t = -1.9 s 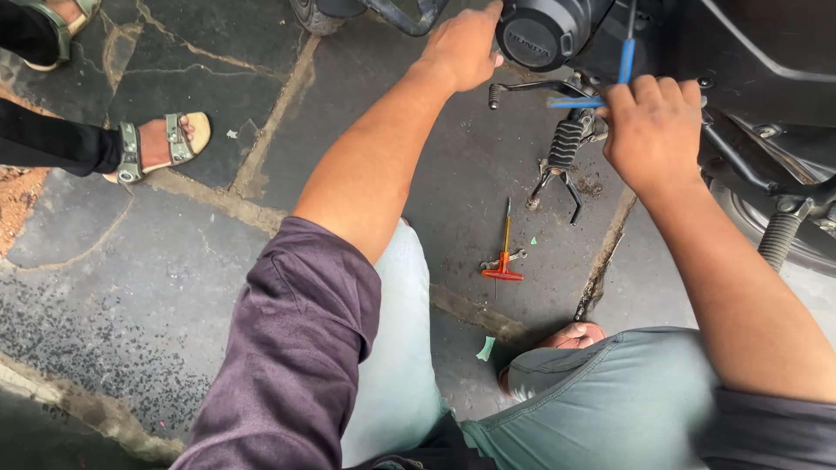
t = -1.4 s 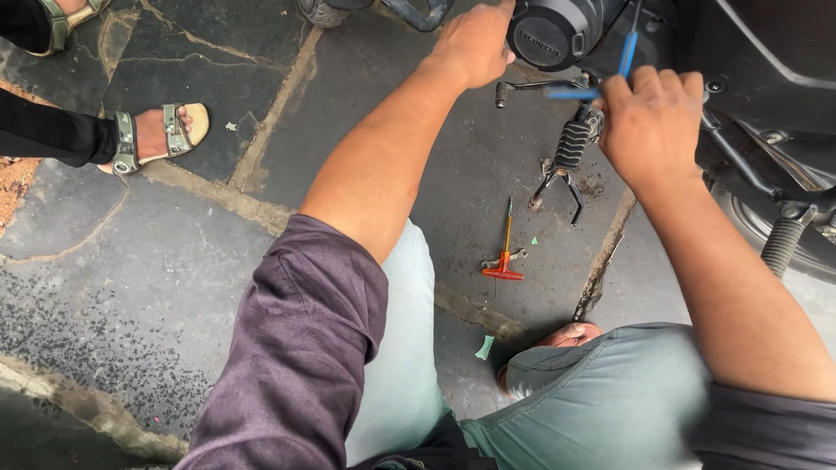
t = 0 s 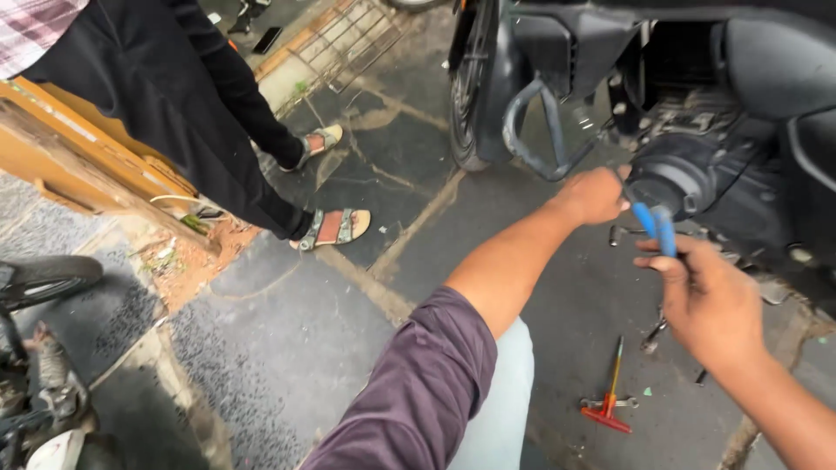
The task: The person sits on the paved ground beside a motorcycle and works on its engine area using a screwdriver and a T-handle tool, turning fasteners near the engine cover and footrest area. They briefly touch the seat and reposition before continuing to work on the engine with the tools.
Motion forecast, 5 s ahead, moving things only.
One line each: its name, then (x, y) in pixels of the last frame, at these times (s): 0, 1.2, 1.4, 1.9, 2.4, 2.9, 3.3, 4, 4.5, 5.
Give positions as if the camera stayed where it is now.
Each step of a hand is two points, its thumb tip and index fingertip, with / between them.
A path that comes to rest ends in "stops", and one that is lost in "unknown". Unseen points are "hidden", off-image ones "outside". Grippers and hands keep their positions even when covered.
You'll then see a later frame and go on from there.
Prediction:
blue T-handle socket wrench: (644, 217) (674, 199) (684, 198) (683, 180) (699, 182) (693, 206) (685, 218) (794, 228) (732, 250) (731, 252)
left hand: (625, 202)/(627, 172) (624, 208)/(622, 179) (625, 204)/(624, 181) (618, 211)/(612, 178) (616, 208)/(608, 181) (617, 210)/(619, 169) (619, 210)/(622, 169) (627, 212)/(623, 196) (623, 202)/(620, 185) (620, 201)/(616, 178)
right hand: (654, 258)/(661, 247) (674, 236)/(686, 232) (678, 233)/(694, 231) (680, 231)/(699, 209) (682, 233)/(708, 215) (689, 249)/(705, 234) (698, 259)/(714, 250) (816, 266)/(811, 249) (690, 293)/(718, 281) (728, 284)/(718, 255)

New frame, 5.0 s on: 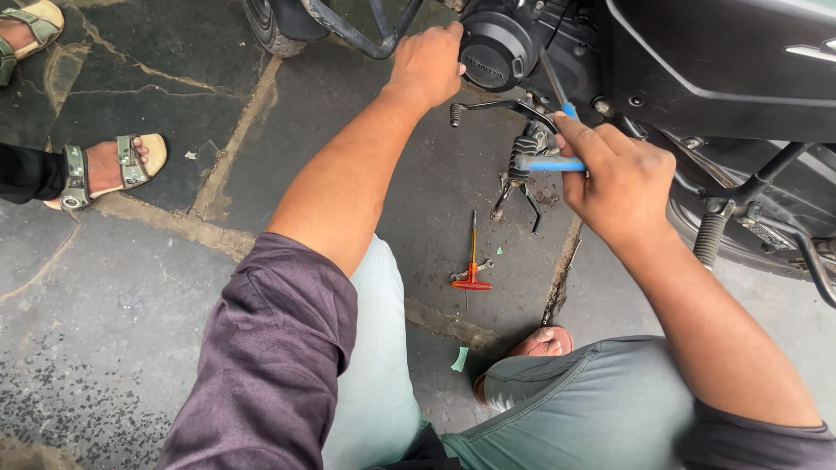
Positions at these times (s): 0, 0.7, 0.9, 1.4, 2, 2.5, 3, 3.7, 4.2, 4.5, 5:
blue T-handle socket wrench: (568, 111) (584, 107) (597, 97) (591, 111) (605, 93) (619, 99) (626, 97) (607, 96) (563, 132) (560, 134) (556, 137)
left hand: (460, 70)/(451, 41) (461, 69)/(451, 39) (461, 69)/(451, 38) (459, 69)/(451, 34) (460, 69)/(452, 37) (467, 73)/(454, 41) (442, 67)/(435, 40) (465, 72)/(452, 38) (476, 73)/(480, 21) (479, 74)/(484, 18) (478, 71)/(485, 15)
right hand: (567, 145)/(558, 117) (583, 137)/(581, 121) (596, 130)/(592, 114) (582, 137)/(586, 119) (597, 141)/(595, 102) (625, 129)/(619, 100) (605, 135)/(629, 98) (599, 133)/(602, 100) (541, 169)/(548, 153) (539, 174)/(545, 158) (542, 185)/(540, 162)

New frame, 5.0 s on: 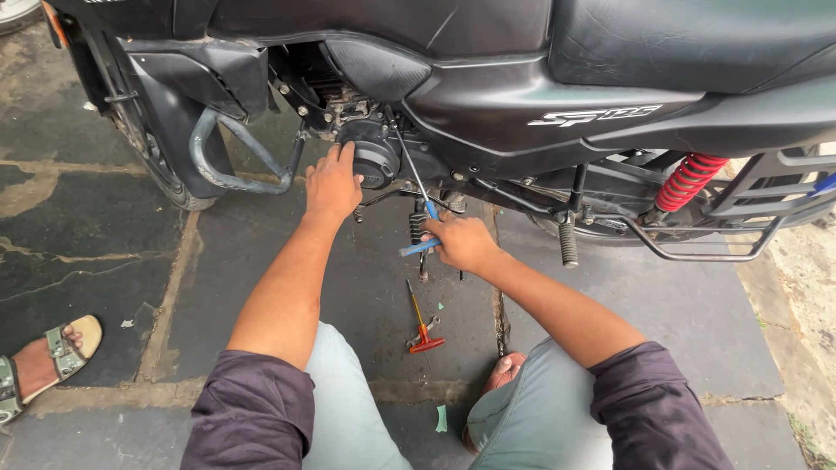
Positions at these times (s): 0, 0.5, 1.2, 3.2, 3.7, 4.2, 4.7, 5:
blue T-handle socket wrench: (430, 208) (432, 187) (435, 183) (441, 184) (433, 188) (430, 197) (438, 195) (441, 195)
left hand: (357, 179)/(348, 143) (365, 176)/(359, 139) (370, 172)/(366, 138) unknown
right hand: (434, 245)/(426, 229) (429, 203)/(415, 197) (427, 202)/(424, 208) (439, 198)/(440, 175) (434, 205)/(431, 174) (435, 218)/(425, 186) (438, 212)/(434, 183) (446, 210)/(437, 181)

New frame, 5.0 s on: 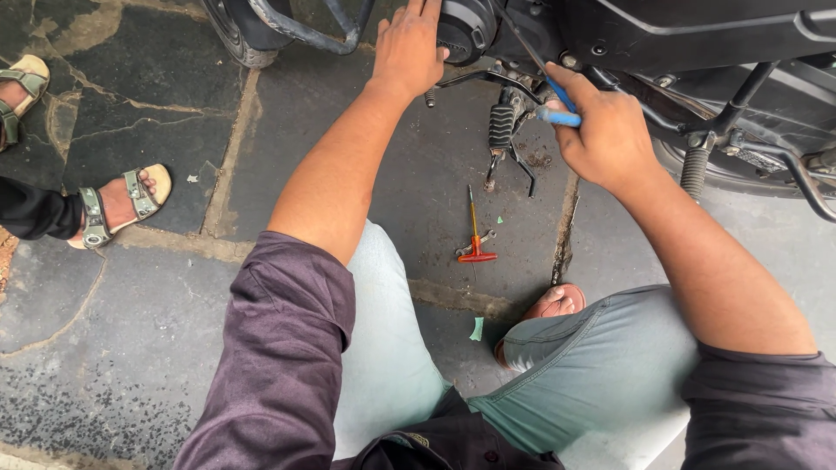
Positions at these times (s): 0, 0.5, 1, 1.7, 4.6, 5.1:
blue T-handle socket wrench: (555, 86) (558, 76) (580, 63) (562, 64) (478, 118) (488, 93)
left hand: (441, 53)/outside (440, 60)/(435, 2) (457, 60)/outside (454, 63)/outside (428, 18)/(418, 20) (438, 23)/(427, 25)
right hand: (557, 109)/(555, 64) (557, 104)/(552, 60) (578, 81)/(580, 46) (560, 84)/(560, 48) (480, 174)/(453, 141) (471, 145)/(482, 127)

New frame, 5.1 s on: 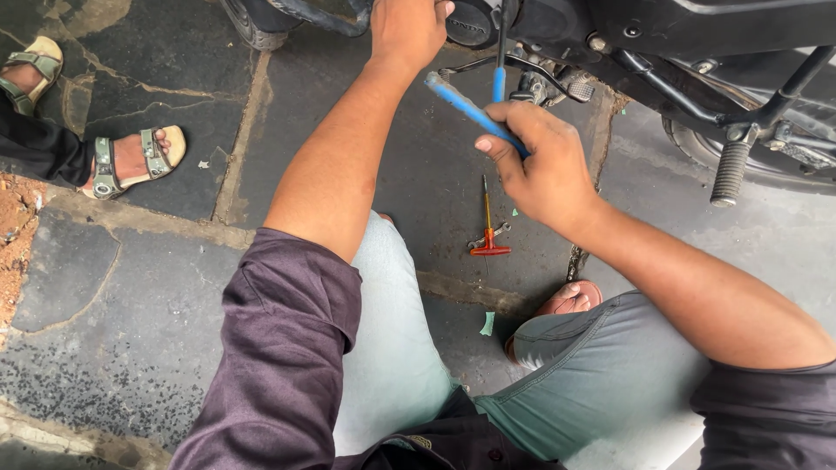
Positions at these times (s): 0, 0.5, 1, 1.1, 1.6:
blue T-handle socket wrench: (499, 82) (487, 57) (462, 54) stops
left hand: (449, 3)/(437, 6) outside/(454, 4) outside stops
right hand: (479, 139)/(492, 120) (470, 117)/(474, 93) (448, 112)/(449, 88) stops

